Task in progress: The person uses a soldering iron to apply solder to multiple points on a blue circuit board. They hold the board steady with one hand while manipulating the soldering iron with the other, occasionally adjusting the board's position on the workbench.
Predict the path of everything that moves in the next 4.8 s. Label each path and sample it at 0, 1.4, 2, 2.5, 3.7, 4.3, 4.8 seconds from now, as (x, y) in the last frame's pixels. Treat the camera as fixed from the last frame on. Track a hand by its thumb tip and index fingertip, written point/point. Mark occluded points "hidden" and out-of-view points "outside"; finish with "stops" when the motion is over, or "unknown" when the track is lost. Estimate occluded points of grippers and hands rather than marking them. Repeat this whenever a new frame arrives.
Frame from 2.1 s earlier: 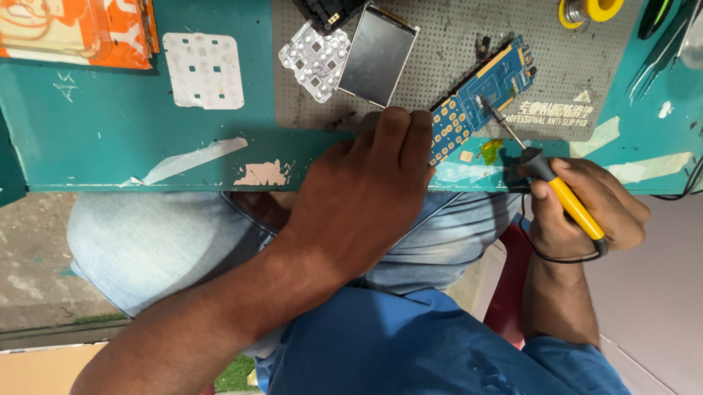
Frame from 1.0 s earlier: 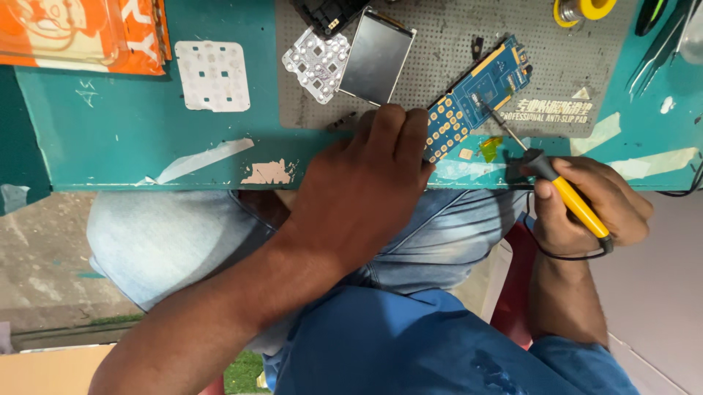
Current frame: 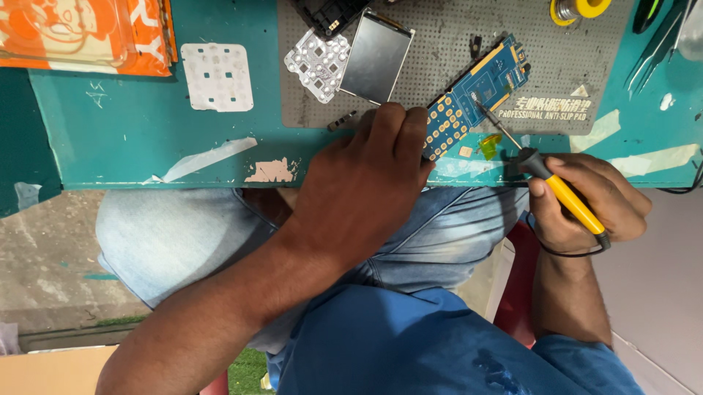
yellow-handled soldering iron: (545, 173) (529, 295) (520, 291) (523, 258) (554, 175) (565, 177) (562, 172)
blue circuit board: (471, 100) (463, 250) (457, 253) (456, 219) (487, 99) stops
phone LCD screen with white back: (377, 58) (377, 58) (377, 58) (377, 58) (356, 28) (380, 62) (421, 33)
left hand: (430, 169)/(414, 114) (434, 293)/(426, 251) (428, 292)/(418, 249) (422, 265)/(411, 217) (385, 94)/(342, 4) (396, 123)/(392, 28) (441, 76)/(460, 34)
right hand: (530, 175)/(557, 162) (523, 298)/(535, 283) (516, 297)/(528, 281) (515, 260)/(532, 249) (541, 178)/(573, 165) (549, 176)/(582, 162) (545, 175)/(579, 161)

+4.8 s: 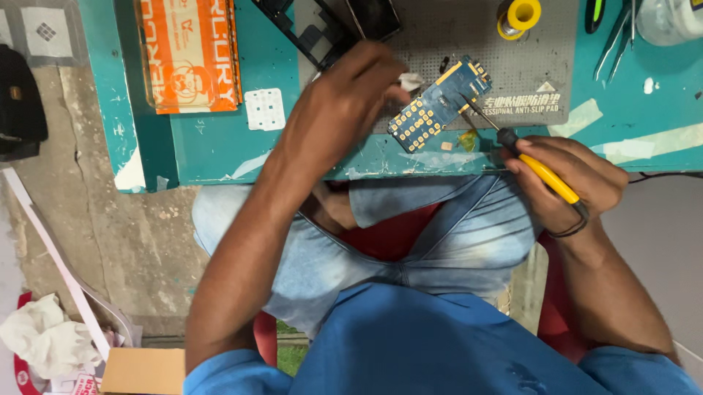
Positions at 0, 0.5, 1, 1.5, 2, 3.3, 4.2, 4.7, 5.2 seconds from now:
yellow-handled soldering iron: (518, 153) (517, 157) (577, 145) (561, 143) (543, 168) (521, 173) stops
blue circuit board: (439, 105) (439, 105) (448, 108) (449, 126) (447, 114) (438, 122) (439, 77) stops
phone LCD screen with white back: (405, 81) (420, 63) (414, 75) (439, 92) (449, 64) (444, 78) stops
left hand: (402, 98)/(403, 76) (408, 83)/(432, 38) (419, 128)/(428, 79) (424, 125)/(442, 97) (433, 105)/(455, 89) (441, 117)/(464, 104) (445, 127)/(463, 106) stops
right hand: (509, 157)/(526, 142) (508, 160)/(526, 146) (569, 168)/(583, 137) (559, 167)/(566, 129) (540, 176)/(541, 162) (505, 170)/(521, 159) stops

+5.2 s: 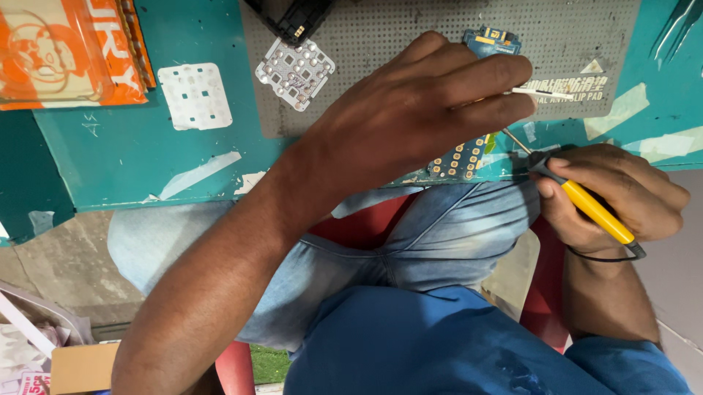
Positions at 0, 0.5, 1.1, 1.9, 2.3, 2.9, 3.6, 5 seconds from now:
phone LCD screen with white back: (528, 92) (529, 99) (526, 105) (526, 110) (527, 109) (528, 111) (527, 112) (528, 121)
left hand: (473, 134)/(510, 110) (462, 137)/(513, 114) (464, 138)/(512, 117) (466, 139)/(512, 120) (467, 138)/(513, 120) (468, 137)/(515, 121) (464, 137)/(509, 121) (475, 139)/(512, 128)

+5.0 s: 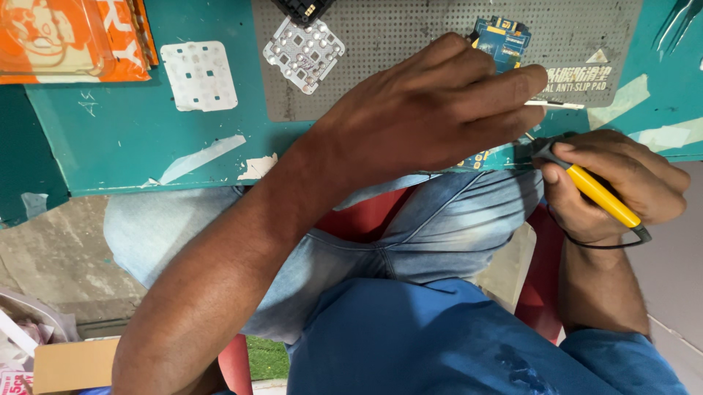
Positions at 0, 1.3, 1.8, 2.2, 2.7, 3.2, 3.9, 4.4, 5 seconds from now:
yellow-handled soldering iron: (565, 165) (565, 165) (565, 164) (592, 170) (635, 101) (622, 96) stops
left hand: (483, 123)/(523, 110) (481, 128)/(522, 110) (477, 126)/(521, 111) (475, 127)/(521, 112) (480, 130)/(528, 115) stops
right hand: (541, 161)/(563, 145) (540, 158)/(563, 145) (542, 157)/(564, 143) (590, 166)/(605, 148) (623, 106)/(638, 92) (611, 101)/(628, 86) (610, 102)/(628, 85) (609, 101)/(626, 83) (610, 104)/(627, 90)

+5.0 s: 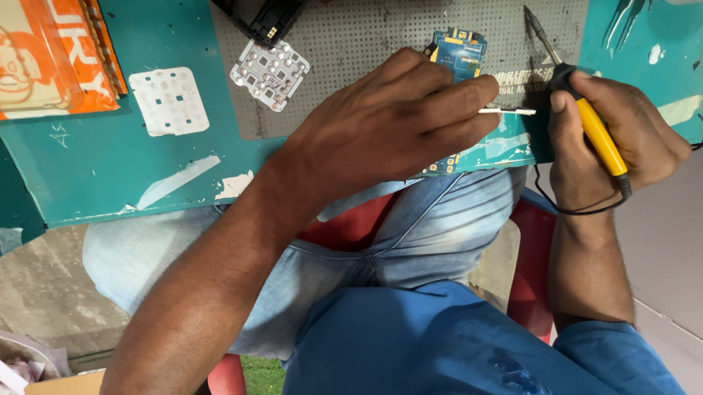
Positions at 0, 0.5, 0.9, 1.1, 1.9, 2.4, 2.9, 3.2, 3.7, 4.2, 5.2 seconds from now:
yellow-handled soldering iron: (576, 95) (578, 94) (576, 92) (577, 94) (579, 89) (610, 98) (591, 179) (537, 162) stops
blue circuit board: (460, 64) (460, 64) (460, 64) (460, 64) (460, 64) (460, 64) (441, 136) (440, 143) stops
phone LCD screen with white back: (492, 111) (491, 109) (492, 110) (492, 110) (493, 109) (493, 105) (492, 87) (491, 90) (494, 94) stops
left hand: (444, 133)/(485, 118) (442, 130)/(484, 115) (444, 130)/(482, 117) (447, 134)/(488, 116) (444, 133)/(479, 121) (447, 133)/(480, 119) (440, 120)/(478, 100) (447, 126)/(479, 107) (446, 124)/(476, 109) (447, 127)/(476, 112) (448, 131)/(479, 111)
right hand: (566, 101)/(578, 86) (568, 103)/(579, 87) (565, 101)/(577, 84) (565, 100)/(577, 84) (567, 95)/(581, 78) (599, 102)/(612, 93) (585, 182)/(596, 160) (520, 156)/(539, 143) (514, 153)/(533, 140) stops

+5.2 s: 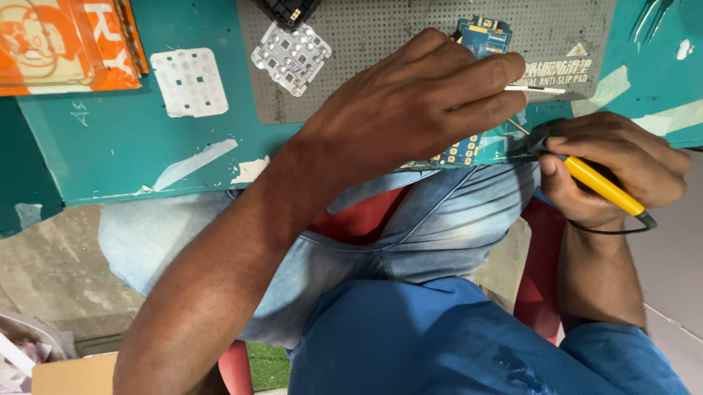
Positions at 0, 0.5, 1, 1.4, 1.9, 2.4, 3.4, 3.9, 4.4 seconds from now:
yellow-handled soldering iron: (561, 156) (560, 155) (561, 156) (560, 155) (560, 155) (561, 155) (562, 154) (560, 154) (612, 137)
right hand: (538, 148)/(558, 135) (537, 147)/(559, 136) (538, 149)/(557, 135) (537, 146)/(557, 135) (540, 150)/(559, 136) (539, 149)/(559, 135) (540, 149)/(557, 134) (538, 148)/(556, 134) (601, 137)/(617, 124)

